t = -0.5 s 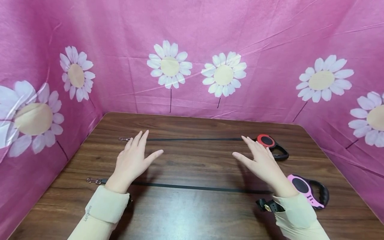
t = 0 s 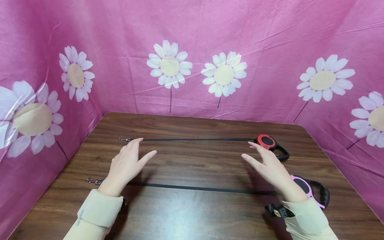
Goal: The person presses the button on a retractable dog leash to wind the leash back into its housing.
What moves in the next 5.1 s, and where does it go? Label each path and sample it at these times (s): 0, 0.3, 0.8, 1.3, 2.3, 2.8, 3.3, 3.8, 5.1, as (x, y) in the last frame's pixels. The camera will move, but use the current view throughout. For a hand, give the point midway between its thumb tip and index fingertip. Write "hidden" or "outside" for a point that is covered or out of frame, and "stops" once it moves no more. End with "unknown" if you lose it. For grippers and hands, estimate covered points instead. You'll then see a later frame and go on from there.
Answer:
pink retractable dog leash: (306, 189) (306, 189) (306, 189) (306, 189) (306, 189) (297, 186) (299, 186) (299, 185) (300, 183)
left hand: (150, 145) (147, 146) (141, 150) (131, 157) (114, 177) (111, 179) (108, 182) (105, 184) (101, 177)
right hand: (251, 149) (257, 151) (264, 154) (273, 160) (294, 176) (302, 181) (309, 189) (312, 197) (310, 192)

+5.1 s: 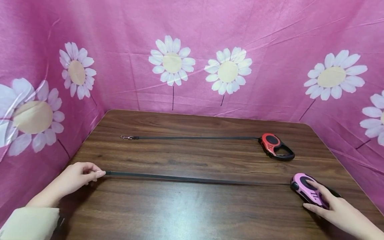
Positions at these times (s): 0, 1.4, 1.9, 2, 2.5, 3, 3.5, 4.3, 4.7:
pink retractable dog leash: (310, 189) (317, 179) (318, 177) (319, 177) (312, 173) (311, 170) (308, 170) (302, 168) (299, 167)
left hand: (103, 176) (98, 163) (96, 161) (95, 160) (103, 161) (107, 159) (110, 159) (114, 157) (118, 157)
right hand: (316, 194) (320, 183) (321, 183) (322, 183) (315, 179) (315, 175) (310, 175) (306, 173) (303, 172)

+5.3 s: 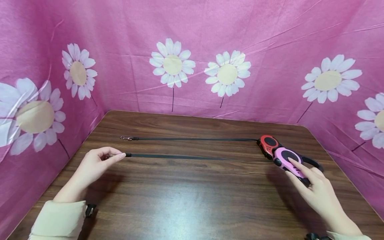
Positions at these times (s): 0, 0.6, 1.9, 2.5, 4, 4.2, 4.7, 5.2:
pink retractable dog leash: (292, 163) (287, 161) (278, 159) (274, 158) (266, 153) (265, 153) (262, 152) (259, 150)
left hand: (124, 156) (130, 156) (137, 155) (140, 155) (147, 155) (148, 156) (150, 156) (154, 154)
right hand: (296, 170) (290, 169) (281, 165) (277, 165) (271, 161) (270, 160) (267, 160) (264, 159)

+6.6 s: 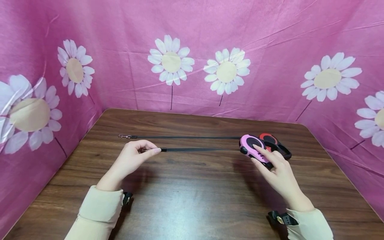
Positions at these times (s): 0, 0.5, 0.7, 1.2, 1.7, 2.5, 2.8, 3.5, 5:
pink retractable dog leash: (256, 149) (254, 149) (254, 149) (253, 149) (253, 149) (250, 150) (247, 151) (244, 151) (239, 151)
left hand: (161, 152) (164, 152) (165, 152) (166, 152) (168, 153) (173, 153) (174, 154) (177, 154) (181, 157)
right hand: (260, 156) (258, 156) (258, 157) (257, 157) (257, 157) (254, 157) (251, 158) (248, 159) (242, 160)

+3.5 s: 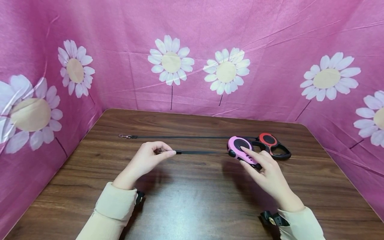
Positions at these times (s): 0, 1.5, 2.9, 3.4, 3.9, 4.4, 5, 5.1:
pink retractable dog leash: (244, 150) (238, 151) (232, 152) (227, 153) (223, 156) (218, 160) stops
left hand: (177, 154) (181, 156) (187, 157) (189, 160) (194, 162) (197, 166) (199, 171) (200, 171)
right hand: (247, 158) (242, 159) (235, 161) (230, 163) (226, 165) (221, 169) stops

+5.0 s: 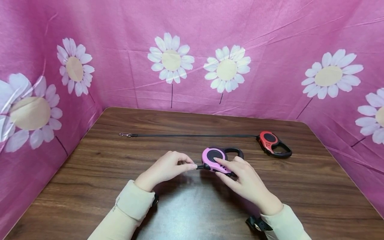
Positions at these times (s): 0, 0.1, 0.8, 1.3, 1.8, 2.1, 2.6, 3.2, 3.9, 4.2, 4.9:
pink retractable dog leash: (218, 160) (217, 161) (214, 168) (212, 172) (212, 175) stops
left hand: (199, 169) (200, 169) (195, 177) (190, 181) (186, 186) (186, 186) (183, 181) (177, 162) (168, 147) (166, 143) (159, 138)
right hand: (221, 170) (220, 170) (215, 175) (214, 181) (217, 186) (218, 184) (226, 174) (239, 162) (246, 154) (250, 150) (258, 145)

